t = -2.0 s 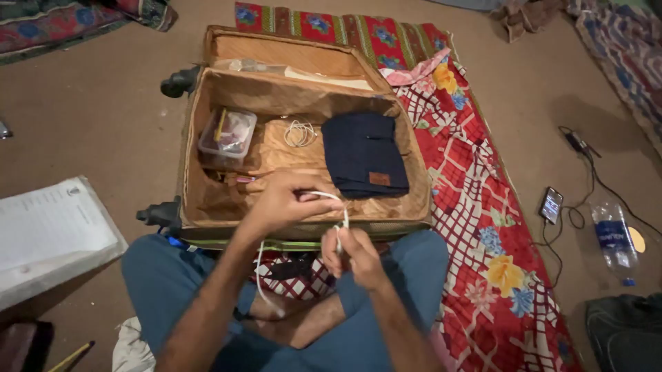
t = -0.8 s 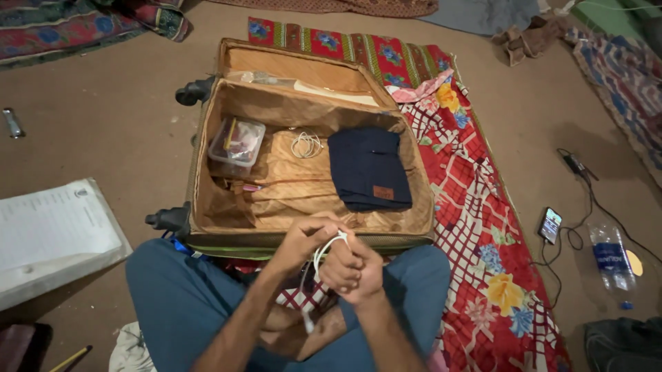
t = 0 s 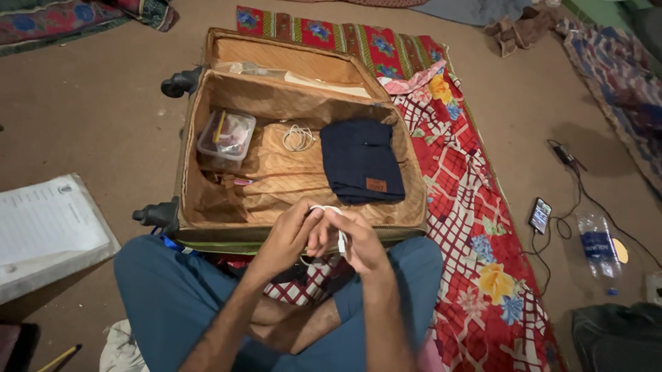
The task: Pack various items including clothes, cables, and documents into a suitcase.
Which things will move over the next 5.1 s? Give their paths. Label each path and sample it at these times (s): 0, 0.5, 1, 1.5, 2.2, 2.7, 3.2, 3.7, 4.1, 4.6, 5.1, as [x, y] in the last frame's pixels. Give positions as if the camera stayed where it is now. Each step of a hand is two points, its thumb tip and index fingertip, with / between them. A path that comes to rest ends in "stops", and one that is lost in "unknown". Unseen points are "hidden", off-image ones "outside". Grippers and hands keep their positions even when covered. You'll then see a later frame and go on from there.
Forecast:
white charging cable: [331, 217] [318, 207] [318, 205] [308, 183] [322, 202] [314, 196] [314, 198] [304, 212] [302, 210] [298, 201] [293, 199]
left hand: [317, 211]/[319, 212] [309, 195]/[307, 197] [313, 198]/[320, 195] [299, 173]/[306, 173] [315, 191]/[310, 192] [310, 184]/[316, 186] [310, 190]/[307, 186] [297, 201]/[301, 204] [296, 205]/[291, 209] [292, 199]/[287, 202] [282, 194]/[282, 196]
right hand: [335, 210]/[324, 237] [334, 205]/[329, 211] [328, 207]/[332, 194] [327, 200]/[322, 189] [349, 194]/[348, 186] [323, 191]/[325, 180] [318, 197]/[312, 196] [317, 200]/[310, 206] [298, 219]/[300, 210] [303, 212]/[312, 211] [333, 198]/[330, 208]

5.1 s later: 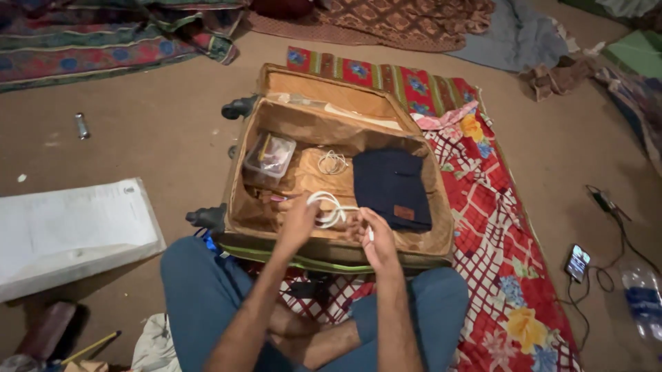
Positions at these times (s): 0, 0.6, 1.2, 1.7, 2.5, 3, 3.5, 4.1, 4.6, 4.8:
white charging cable: [326, 209] [317, 204] [321, 206] [330, 186] [339, 185] stops
clear plastic folder of documents: [72, 235] [72, 235] [72, 235] [72, 235] [72, 235] [72, 235] [72, 235] [77, 261] [10, 266] [73, 208]
left hand: [317, 201]/[317, 204] [311, 194]/[317, 202] [315, 198]/[317, 199] [325, 186]/[316, 184] [272, 185]/[269, 172] outside [60, 371]/[59, 367] [96, 281]/[87, 293] [40, 263]/[30, 259] [52, 247]/[13, 220]
right hand: [365, 211]/[361, 219] [342, 199]/[344, 198] [337, 208]/[335, 192] [338, 184]/[338, 175] [286, 182]/[283, 173] outside outside/[55, 364] [86, 333]/[82, 325] [139, 319]/[133, 302] [212, 272]/[208, 253]

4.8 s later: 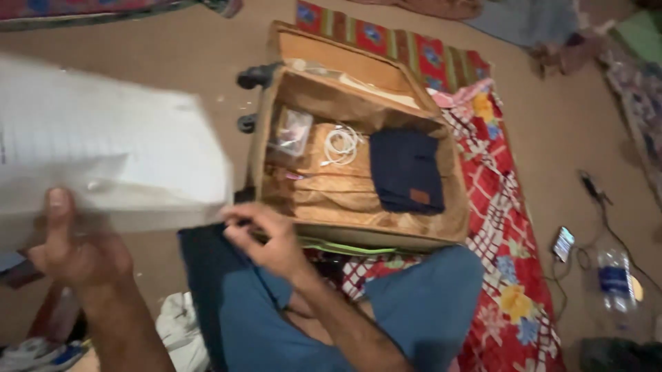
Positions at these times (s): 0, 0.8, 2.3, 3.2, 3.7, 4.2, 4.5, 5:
clear plastic folder of documents: [98, 155] [350, 145] [336, 172] [334, 180] [339, 190] stops
left hand: [74, 196]/[29, 166] [323, 128]/[319, 102] [342, 168]/[321, 124] [338, 172]/[325, 144] [276, 198]/[273, 179] outside outside outside
right hand: [231, 231]/[227, 213] [384, 177]/[385, 172] [340, 144]/[353, 125] [341, 175]/[345, 154] [286, 201]/[285, 175] [120, 361]/[113, 344] outside outside

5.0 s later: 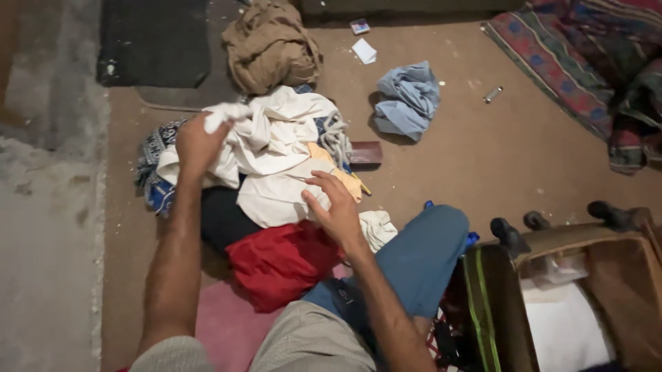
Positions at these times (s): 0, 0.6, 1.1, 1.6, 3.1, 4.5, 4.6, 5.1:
white long-sleeved shirt: [264, 132] [461, 169] outside outside outside outside stops
left hand: [231, 123]/[212, 114] [475, 160]/[494, 142] outside outside outside outside outside outside
right hand: [305, 196]/[309, 182] [480, 235]/[508, 190] outside outside outside outside outside outside

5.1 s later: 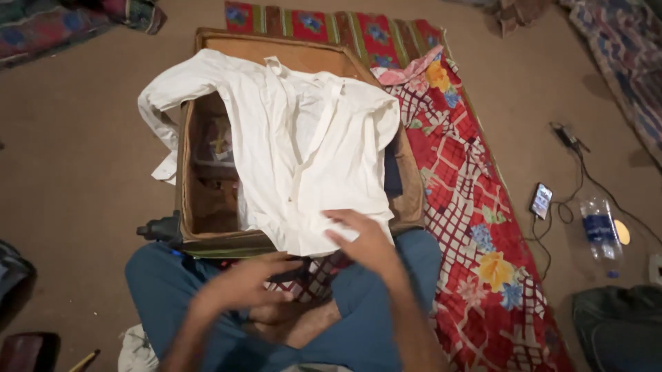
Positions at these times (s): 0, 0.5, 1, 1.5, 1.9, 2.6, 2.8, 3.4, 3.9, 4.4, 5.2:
white long-sleeved shirt: [308, 160] [311, 163] [298, 214] [292, 233] [292, 228] [288, 238] [289, 240] [275, 234] [280, 234] [283, 215] [275, 224]
left hand: [288, 295]/[298, 264] [274, 220]/[260, 215] [235, 321]/[234, 303] [265, 189]/[248, 195] [265, 154]/[245, 145] [264, 149]/[259, 147] [274, 170]/[265, 167] [280, 276]/[272, 270] [255, 291]/[248, 283] [277, 271]/[269, 278] [137, 115]/[154, 132]
right hand: [326, 236]/[325, 213] [367, 234]/[380, 210] [398, 305]/[396, 281] [348, 173]/[356, 172] [314, 160]/[322, 159] [277, 167]/[269, 157] [274, 181]/[266, 168] [268, 196]/[261, 176] [279, 185]/[268, 180] [372, 277]/[393, 254] [465, 291]/[465, 282]

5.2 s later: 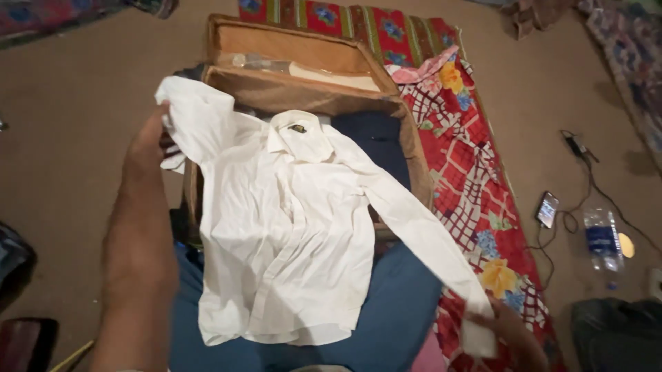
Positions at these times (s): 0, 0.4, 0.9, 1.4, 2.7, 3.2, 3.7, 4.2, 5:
white long-sleeved shirt: [288, 227] [296, 221] [306, 201] [312, 201] [318, 244] [337, 229] [330, 238] [323, 196] [306, 179]
left hand: [161, 103]/[175, 121] [240, 65]/[219, 37] [392, 243]/[396, 210] [474, 253]/[479, 237] [225, 287]/[217, 283] [369, 328]/[372, 311] [309, 181]/[293, 168] [320, 91]/[303, 68] [350, 156]/[341, 127]
right hand: [471, 314]/[471, 303] [499, 318]/[515, 302] [446, 249]/[451, 235] [473, 276]/[482, 253] [553, 263]/[556, 262] [582, 271]/[583, 263] [580, 283]/[580, 273] [586, 267]/[589, 255] [545, 168]/[555, 161]

